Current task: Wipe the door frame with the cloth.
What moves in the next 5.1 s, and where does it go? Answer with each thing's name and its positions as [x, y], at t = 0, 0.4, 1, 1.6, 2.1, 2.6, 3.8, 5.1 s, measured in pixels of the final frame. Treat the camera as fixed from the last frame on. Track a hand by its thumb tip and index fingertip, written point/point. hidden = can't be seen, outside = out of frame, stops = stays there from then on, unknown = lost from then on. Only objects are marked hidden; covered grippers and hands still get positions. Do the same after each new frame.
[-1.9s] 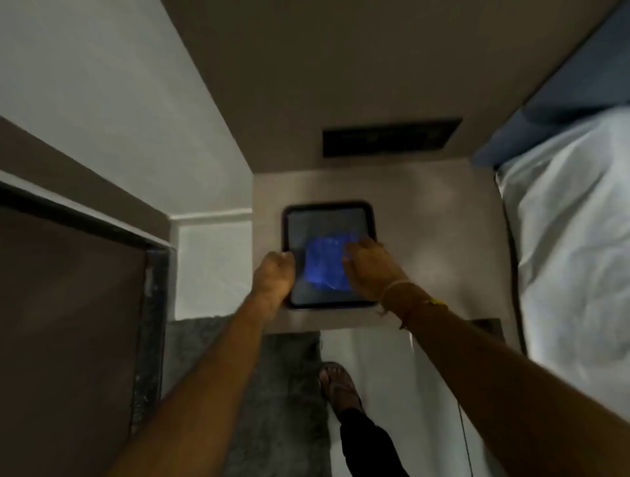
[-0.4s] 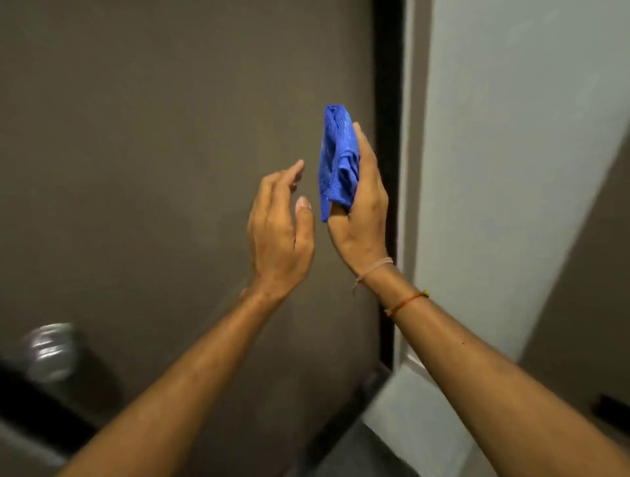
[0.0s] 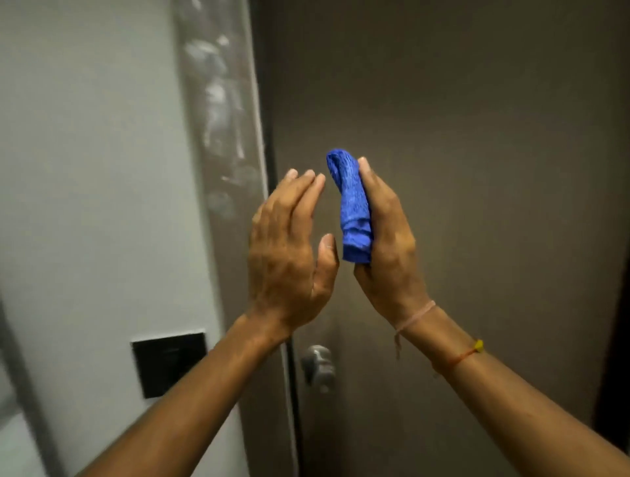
folded blue cloth: [352, 207] [266, 168] [235, 191] [229, 108] [227, 75] [227, 69] [227, 68] [237, 151]
left hand: [327, 230]/[312, 178] [204, 198]/[175, 150] [169, 183]/[159, 134] [170, 182]/[158, 139] [172, 183]/[160, 137] [176, 136]/[150, 74] [169, 113]/[137, 46] [167, 118]/[140, 51]
right hand: [344, 221]/[365, 166] [270, 183]/[258, 119] [197, 237]/[205, 162] [174, 123]/[192, 63] [173, 90]/[187, 25] [173, 84]/[187, 19] [179, 90]/[183, 20] [194, 181]/[200, 117]

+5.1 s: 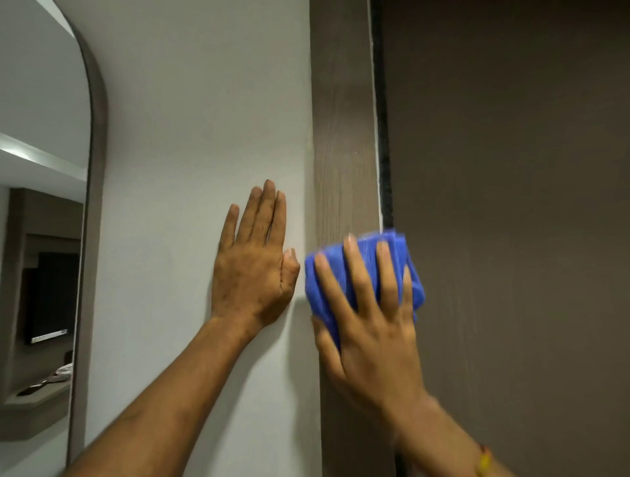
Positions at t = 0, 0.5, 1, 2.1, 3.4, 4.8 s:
folded blue cloth: [362, 285] [360, 177] [353, 155] [352, 160] [352, 206] [352, 169]
left hand: [289, 248]/[276, 191] [290, 248]/[276, 195] [291, 250]/[275, 196] [288, 252]/[274, 198] [285, 252]/[274, 201] [283, 251]/[263, 200]
right hand: [311, 315]/[327, 250] [305, 197]/[323, 142] [303, 160]/[319, 112] [303, 169]/[316, 123] [304, 225]/[316, 176] [305, 179]/[316, 132]

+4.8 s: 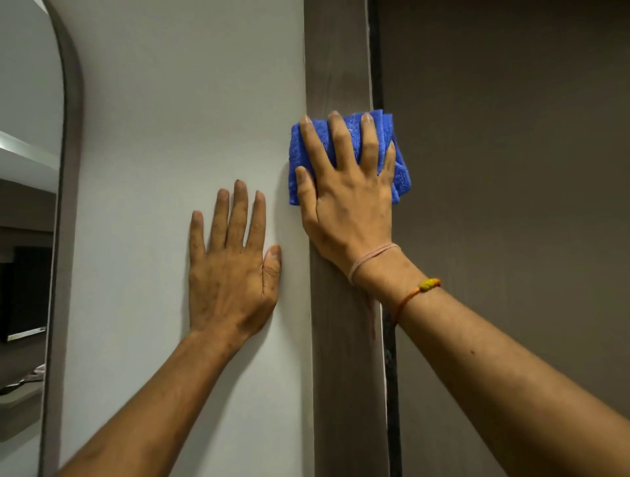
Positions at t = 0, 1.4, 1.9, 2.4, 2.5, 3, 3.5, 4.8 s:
folded blue cloth: [348, 159] [345, 154] [346, 152] [346, 164] [347, 194] [346, 176] [344, 152] [348, 207]
right hand: [299, 169]/[310, 119] [298, 163]/[309, 113] [287, 164]/[306, 111] [291, 183]/[308, 125] [290, 218]/[309, 159] [290, 198]/[308, 140] [286, 169]/[302, 112] [296, 226]/[311, 171]

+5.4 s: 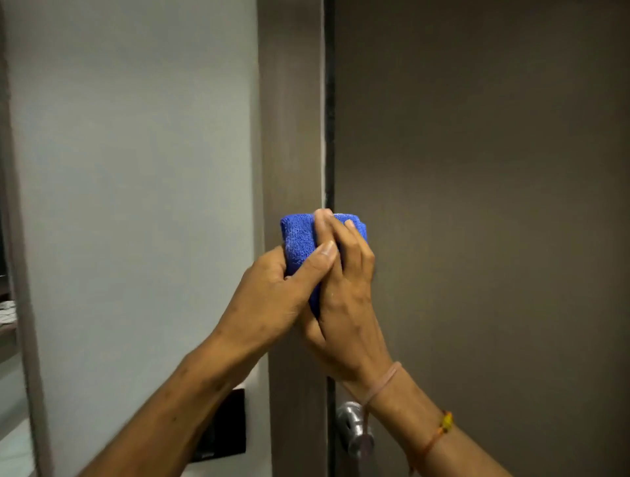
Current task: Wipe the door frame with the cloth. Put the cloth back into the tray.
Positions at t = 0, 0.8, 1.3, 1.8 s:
folded blue cloth: [321, 254] outside hidden hidden
left hand: [338, 246]/[342, 257] outside unknown
right hand: [293, 273]/[323, 215] outside unknown

